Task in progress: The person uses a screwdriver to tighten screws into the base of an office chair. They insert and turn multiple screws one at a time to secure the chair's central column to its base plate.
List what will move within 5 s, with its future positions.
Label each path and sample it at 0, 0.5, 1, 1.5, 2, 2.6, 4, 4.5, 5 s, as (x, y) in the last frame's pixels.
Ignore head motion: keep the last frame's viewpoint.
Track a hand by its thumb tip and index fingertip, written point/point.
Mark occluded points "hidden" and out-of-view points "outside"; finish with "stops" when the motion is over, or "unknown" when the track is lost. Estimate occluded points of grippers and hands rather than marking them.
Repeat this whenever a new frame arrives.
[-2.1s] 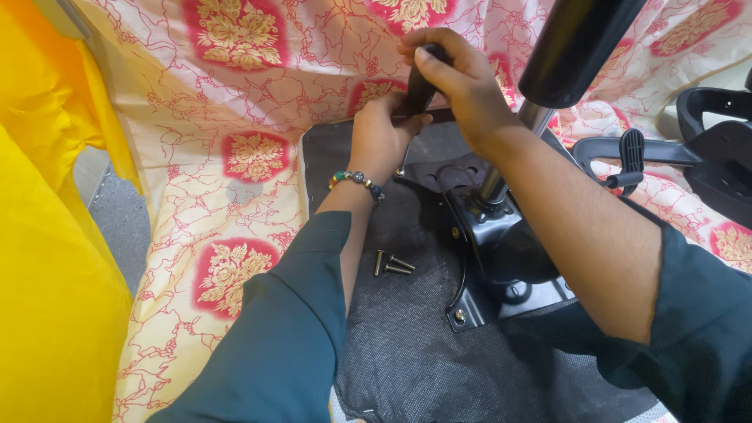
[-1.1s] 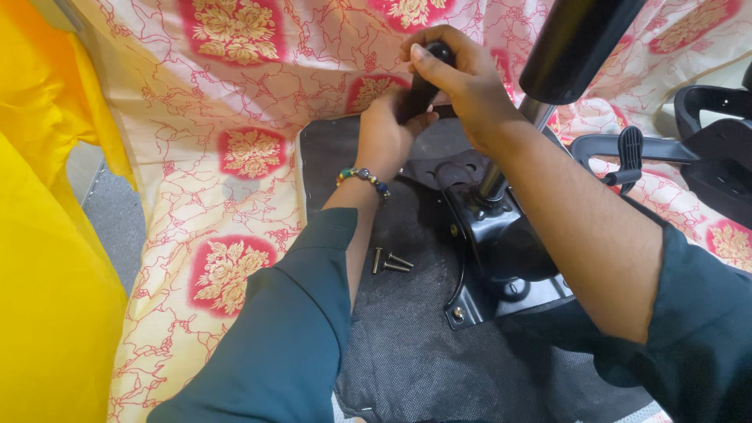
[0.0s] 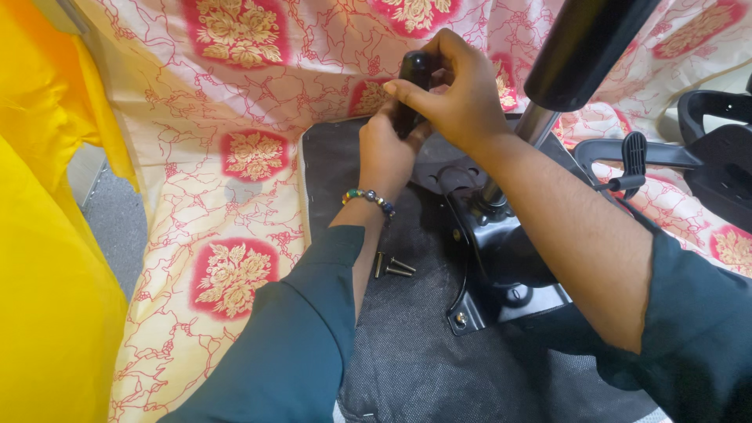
black-handled screwdriver: (408, 106) (407, 101) (410, 101) (412, 97) (408, 112) (411, 117) (408, 117) (413, 116) (445, 145)
left hand: (431, 125)/(412, 101) (426, 124)/(418, 111) (421, 129)/(420, 104) (421, 125)/(416, 100) (426, 130)/(423, 117) (426, 126)/(418, 107) (425, 133)/(425, 125) (425, 130)/(422, 109) (371, 176)/(363, 163)
right hand: (392, 90)/(421, 68) (406, 87)/(394, 51) (399, 89)/(408, 57) (395, 80)/(416, 47) (410, 112)/(418, 95) (404, 93)/(421, 80) (394, 92)/(414, 82) (415, 84)/(427, 81) (397, 145)/(416, 110)

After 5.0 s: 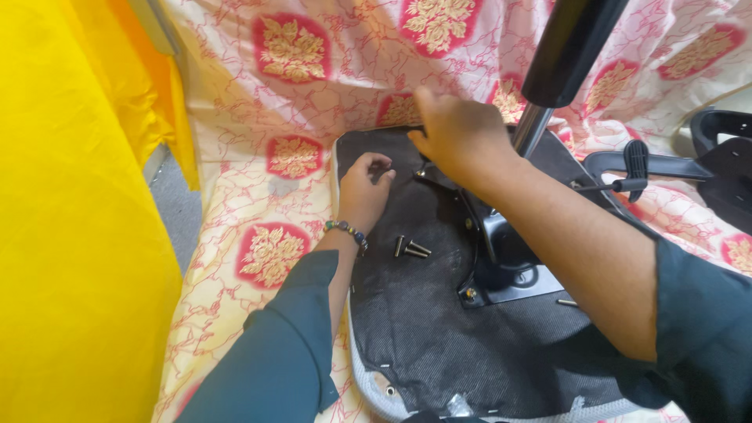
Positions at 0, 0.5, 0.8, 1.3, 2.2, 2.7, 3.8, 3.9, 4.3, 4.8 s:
black-handled screwdriver: (452, 140) (491, 169) (539, 218) (601, 284) (456, 242) (451, 230) (381, 113) (376, 120) (384, 125) (378, 129)
silver screw: (398, 246) (398, 246) (398, 246) (404, 254) (358, 201) (359, 213) stops
left hand: (392, 172)/(386, 161) (355, 233)/(357, 227) (397, 272)/(395, 260) (405, 271)/(412, 252) (359, 208)/(355, 194) (357, 213)/(360, 201) (355, 215)/(351, 211) stops
right hand: (413, 138)/(429, 111) (499, 155)/(522, 143) (566, 201)/(604, 173) (612, 270)/(658, 229) (454, 231)/(486, 185) (435, 243)/(475, 179) (365, 118)/(395, 49) (361, 126)/(387, 58) (368, 135)/(394, 74) (361, 137)/(385, 76)

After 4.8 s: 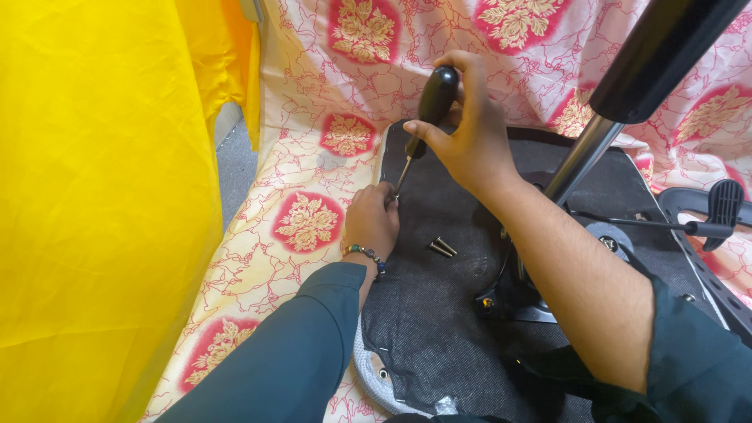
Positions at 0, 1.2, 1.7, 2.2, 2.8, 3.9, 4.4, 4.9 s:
black-handled screwdriver: (427, 121) (405, 130) (395, 130) (415, 130) (438, 195) stops
right hand: (408, 126)/(443, 68) (384, 103)/(403, 75) (384, 123)/(407, 97) (405, 105)/(432, 94) (444, 209)/(461, 207) (439, 220)/(450, 206) stops

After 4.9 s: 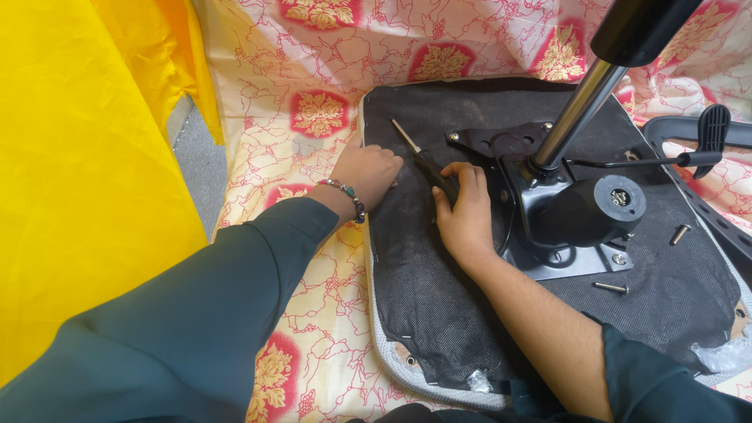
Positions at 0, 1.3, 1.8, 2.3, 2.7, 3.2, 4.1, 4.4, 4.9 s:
black-handled screwdriver: (431, 169) (434, 170) (433, 172) (455, 127) (441, 108) (455, 108) (407, 100) (402, 104) (396, 89)
right hand: (438, 190)/(449, 173) (439, 190)/(450, 171) (438, 192)/(456, 166) (455, 124)/(496, 96) (435, 94)/(461, 33) (428, 132)/(438, 122) (381, 127)/(395, 113) (372, 129)/(399, 123) (374, 130)/(370, 116)

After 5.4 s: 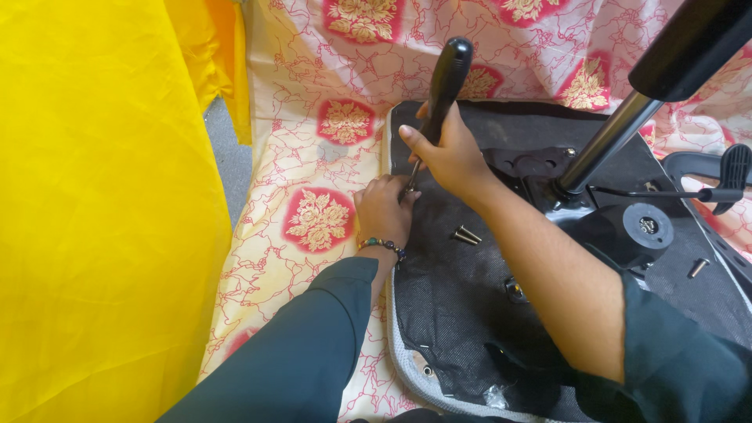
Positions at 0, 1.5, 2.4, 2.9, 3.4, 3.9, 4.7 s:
black-handled screwdriver: (438, 108) (431, 102) (413, 122) (425, 105) (439, 121) (421, 119) (451, 116)
right hand: (406, 132)/(422, 115) (423, 125)/(412, 120) (400, 153)/(410, 121) (415, 127)/(406, 120) (408, 141)/(422, 123) (398, 143)/(414, 112) (416, 136)/(430, 127)

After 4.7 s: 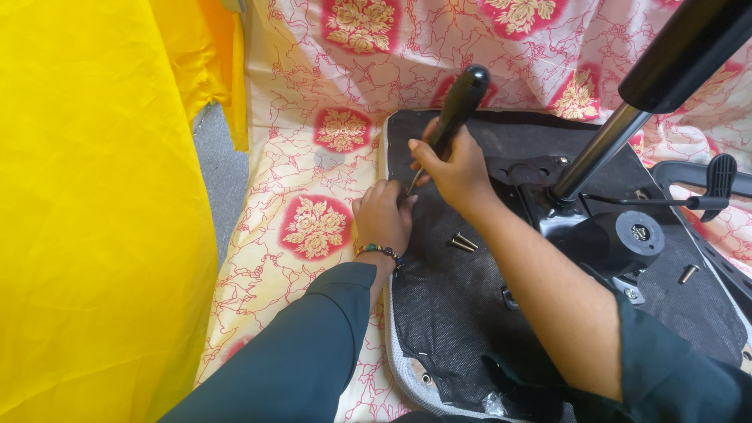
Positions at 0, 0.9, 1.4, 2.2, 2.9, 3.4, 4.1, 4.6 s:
black-handled screwdriver: (448, 125) (439, 120) (429, 120) (426, 119) (413, 131) (423, 122) (404, 125) (424, 121)
right hand: (413, 144)/(426, 135) (419, 149)/(410, 139) (408, 142)/(408, 122) (416, 144)/(406, 137) (403, 167)/(403, 134) (413, 153)/(399, 136) (391, 156)/(401, 133) (407, 146)/(415, 130)

